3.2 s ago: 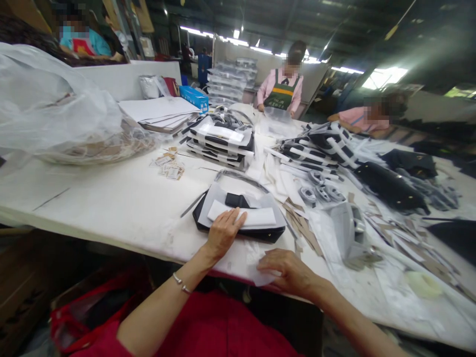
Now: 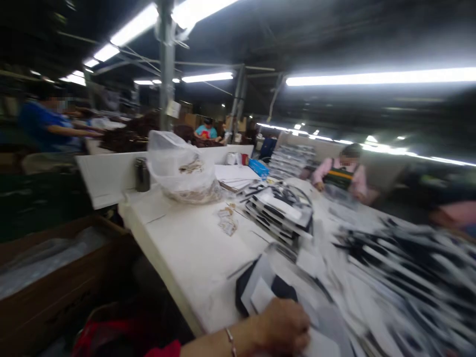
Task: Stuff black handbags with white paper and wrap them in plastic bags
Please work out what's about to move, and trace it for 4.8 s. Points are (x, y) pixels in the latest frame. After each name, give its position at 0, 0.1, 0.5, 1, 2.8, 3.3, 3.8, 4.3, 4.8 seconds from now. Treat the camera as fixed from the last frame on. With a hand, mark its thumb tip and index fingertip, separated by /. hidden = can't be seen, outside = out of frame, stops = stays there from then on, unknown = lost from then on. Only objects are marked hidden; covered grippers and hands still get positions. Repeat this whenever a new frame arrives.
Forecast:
black handbag with white paper padding: (286, 307) (287, 312) (290, 305) (292, 306) (293, 319) (288, 314) (284, 309) (288, 313) (289, 309)
translucent white wrapping strip: hidden hidden outside (267, 346) hidden hidden hidden hidden hidden
left hand: (303, 339)/(303, 326) (307, 337)/(304, 331) (314, 332)/(314, 332) (318, 330)/(319, 330) outside unknown

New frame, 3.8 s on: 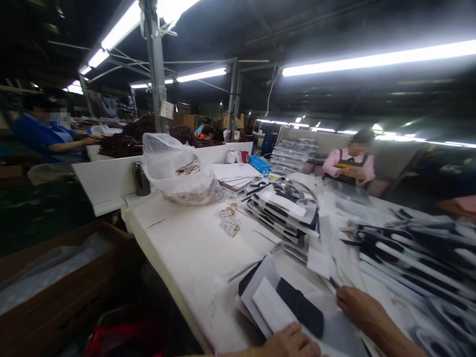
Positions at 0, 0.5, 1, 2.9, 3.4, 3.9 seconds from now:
black handbag with white paper padding: (294, 312) (297, 319) (298, 314) (297, 305) (298, 302) (296, 311)
left hand: outside/(322, 356) outside outside (302, 331)/(327, 320) (299, 325)/(320, 312) (309, 352)/(338, 355)
right hand: (343, 298)/(342, 307) (357, 352)/outside (311, 307)/(311, 294) outside/(340, 353) unknown

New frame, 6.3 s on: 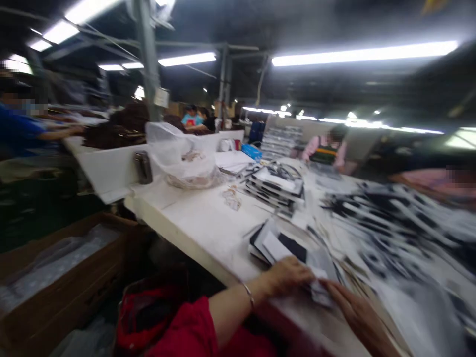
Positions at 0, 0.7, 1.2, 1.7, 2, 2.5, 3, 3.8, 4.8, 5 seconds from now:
translucent white wrapping strip: hidden (315, 323) (314, 321) (314, 322) (309, 330) (314, 338) (322, 278) (326, 279) (313, 316) (312, 317)
left hand: (304, 288)/(312, 283) (311, 287)/(314, 284) (314, 289)/(311, 281) (311, 286)/(313, 283) (309, 286)/(312, 283) (311, 285)/(313, 284) (319, 295)/(314, 286) (307, 273)/(313, 269) (310, 284)/(315, 273) (310, 285)/(314, 280)

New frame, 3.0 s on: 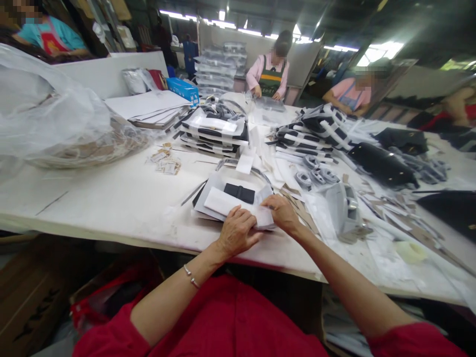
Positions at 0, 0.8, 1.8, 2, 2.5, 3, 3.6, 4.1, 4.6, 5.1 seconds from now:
translucent white wrapping strip: (263, 214) (265, 217) (257, 248) (257, 244) (260, 245) (257, 243) (257, 240) (258, 253) (258, 256) (259, 252)
left hand: (261, 231)/(256, 226) (250, 217)/(255, 211) (253, 224)/(257, 214) (253, 226)/(256, 220) (253, 225)/(258, 220) (254, 225)/(258, 222) (249, 221)/(253, 220) (246, 226)/(257, 223) (254, 226)/(256, 221) (254, 221)/(255, 218)
right hand: (265, 208)/(261, 210) (282, 209)/(275, 216) (260, 171)/(260, 174) (255, 155)/(257, 160) (256, 151)/(257, 155) (249, 172)/(250, 175) (256, 229)/(252, 231) (258, 238)/(252, 240) (271, 267)/(263, 264) (256, 221)/(258, 222)

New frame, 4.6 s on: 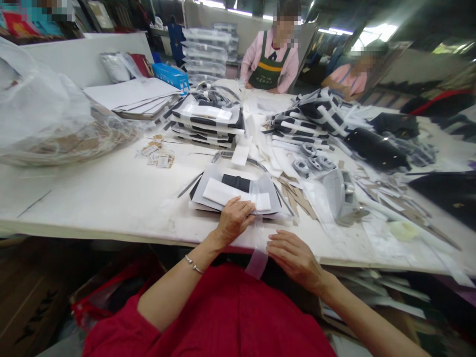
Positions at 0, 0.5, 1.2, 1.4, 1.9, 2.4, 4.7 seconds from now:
translucent white wrapping strip: (260, 243) (260, 239) (258, 241) (252, 254) (258, 217) (256, 189) (256, 190)
left hand: (254, 215)/(256, 209) (254, 210)/(255, 207) (251, 211)/(256, 206) (251, 210)/(255, 206) (252, 218)/(257, 209) (252, 203)/(254, 201) (261, 215)/(258, 203)
right hand: (273, 253)/(265, 250) (256, 210)/(258, 210) (265, 250)/(252, 243) (259, 248)/(247, 246) (261, 207)/(253, 208) (255, 190)/(256, 193) (349, 217)/(352, 225)

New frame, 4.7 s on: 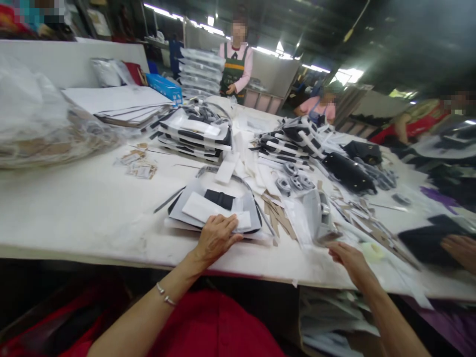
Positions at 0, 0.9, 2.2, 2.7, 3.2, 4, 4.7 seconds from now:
left hand: (241, 235)/(238, 222) (244, 237)/(238, 221) (242, 233)/(237, 219) (241, 234)/(237, 220) (242, 233)/(236, 219) (221, 219)/(224, 214) (201, 216)/(202, 210)
right hand: (324, 239)/(327, 247) (237, 209)/(235, 203) (239, 200)/(235, 196) (236, 192)/(234, 194) (223, 194)/(230, 196) (226, 238)/(224, 217) (207, 236)/(206, 214)

